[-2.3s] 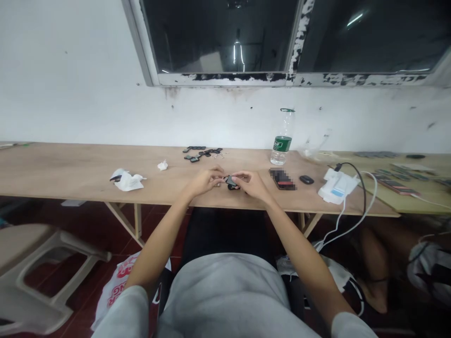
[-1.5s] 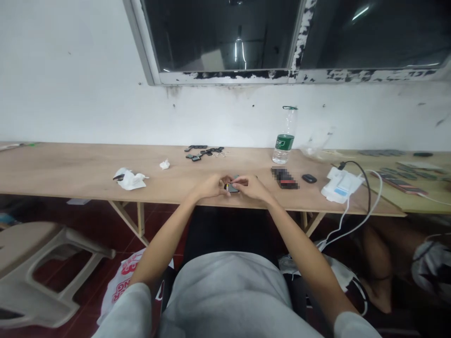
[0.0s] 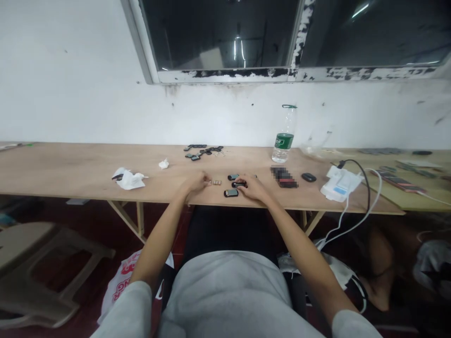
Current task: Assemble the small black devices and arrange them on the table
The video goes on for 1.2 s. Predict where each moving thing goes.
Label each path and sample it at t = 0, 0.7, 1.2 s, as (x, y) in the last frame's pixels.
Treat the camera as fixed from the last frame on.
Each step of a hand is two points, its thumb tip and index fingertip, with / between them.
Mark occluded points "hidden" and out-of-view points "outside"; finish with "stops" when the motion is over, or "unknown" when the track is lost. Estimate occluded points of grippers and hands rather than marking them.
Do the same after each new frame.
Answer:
left hand: (210, 184)/(211, 182) (231, 180)/(234, 177) (231, 181)/(233, 176)
right hand: (239, 186)/(234, 182) (235, 177)/(233, 175) (234, 179)/(231, 177)

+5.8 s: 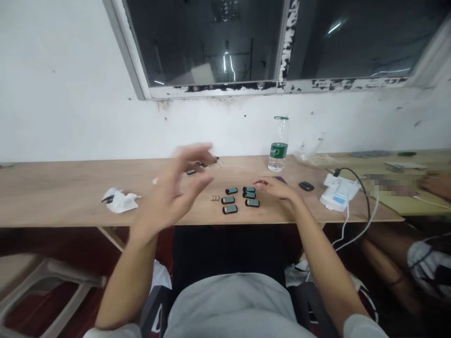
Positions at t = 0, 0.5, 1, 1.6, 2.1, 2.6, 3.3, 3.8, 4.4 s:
small black device: (249, 189) (247, 189) (250, 181) (237, 189) (232, 193) (256, 187) (251, 189) stops
left hand: (211, 181)/(217, 165) (212, 202)/(211, 199) (218, 193)/(217, 192) (231, 191)/(235, 188) (233, 198)/(229, 191) (220, 197)/(218, 194) (219, 201)/(219, 195) (217, 201)/(216, 198) (217, 201)/(215, 198)
right hand: (257, 184)/(252, 184) (251, 190)/(250, 190) (253, 185)/(251, 181) (237, 188)/(235, 187) (234, 193)/(231, 190) (260, 183)/(261, 181) (253, 188)/(254, 189) (251, 194)/(253, 193) (255, 196)/(256, 195)

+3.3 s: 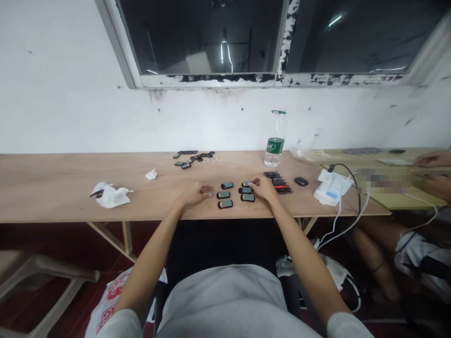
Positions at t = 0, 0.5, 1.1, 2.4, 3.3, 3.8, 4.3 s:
small black device: (245, 190) (245, 189) (249, 190) (234, 186) (251, 189) (247, 191) hidden
left hand: (215, 196)/(214, 190) (213, 196)/(212, 193) (213, 196)/(211, 193) (228, 188)/(230, 185) (215, 194)/(215, 188) stops
right hand: (249, 184)/(250, 185) (247, 189)/(249, 188) (251, 191)/(252, 190) (234, 185)/(233, 183) (254, 186)/(254, 187) (249, 184)/(248, 184) unknown

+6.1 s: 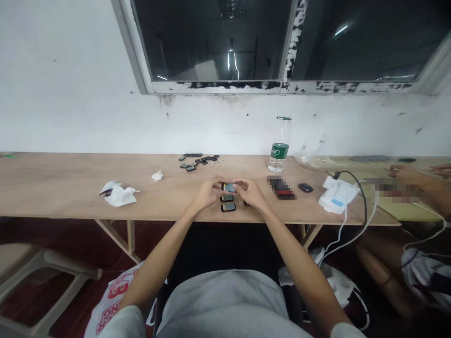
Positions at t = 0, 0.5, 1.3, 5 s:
left hand: (228, 192)/(230, 185) (227, 191)/(225, 192) (232, 205)/(233, 194) (228, 204)/(229, 202)
right hand: (232, 186)/(229, 184) (251, 202)/(247, 201) (240, 205)/(244, 188) unknown

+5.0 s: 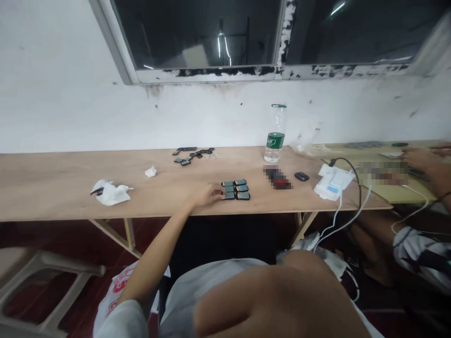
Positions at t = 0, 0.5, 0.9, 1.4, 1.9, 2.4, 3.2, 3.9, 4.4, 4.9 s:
small black device: (228, 195) (228, 195) (228, 195) (228, 184) (228, 186) (228, 186) (228, 187) (227, 199) stops
left hand: (225, 199)/(227, 197) (226, 203)/(225, 203) (224, 204)/(222, 201) (225, 190)/(225, 187) (222, 192)/(226, 190) (221, 192)/(225, 191) (220, 187)/(222, 185) (213, 197)/(216, 192) (212, 188)/(213, 189) (220, 186)/(219, 190)

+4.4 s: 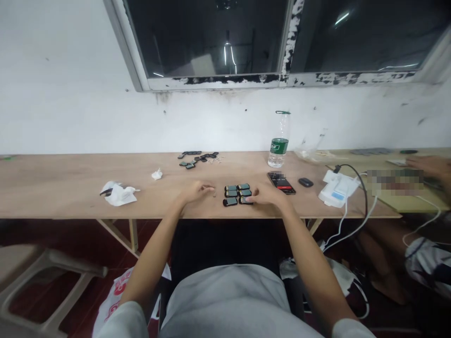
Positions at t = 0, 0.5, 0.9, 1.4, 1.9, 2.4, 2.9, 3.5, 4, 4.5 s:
small black device: (246, 200) (244, 198) (237, 189) (236, 190) (237, 190) (249, 195) (249, 198) stops
left hand: (215, 190)/(216, 191) (223, 188)/(222, 192) (230, 195)/(235, 193) (229, 196)/(234, 193) (231, 193)/(234, 191) (208, 190)/(205, 189) (208, 197)/(210, 193) (214, 198)/(216, 193) stops
right hand: (247, 200)/(255, 202) (247, 200)/(248, 195) (238, 189)/(238, 186) (238, 189)/(239, 188) (238, 189)/(239, 187) (252, 194)/(252, 192) (251, 198)/(254, 197) (243, 192)/(251, 194) stops

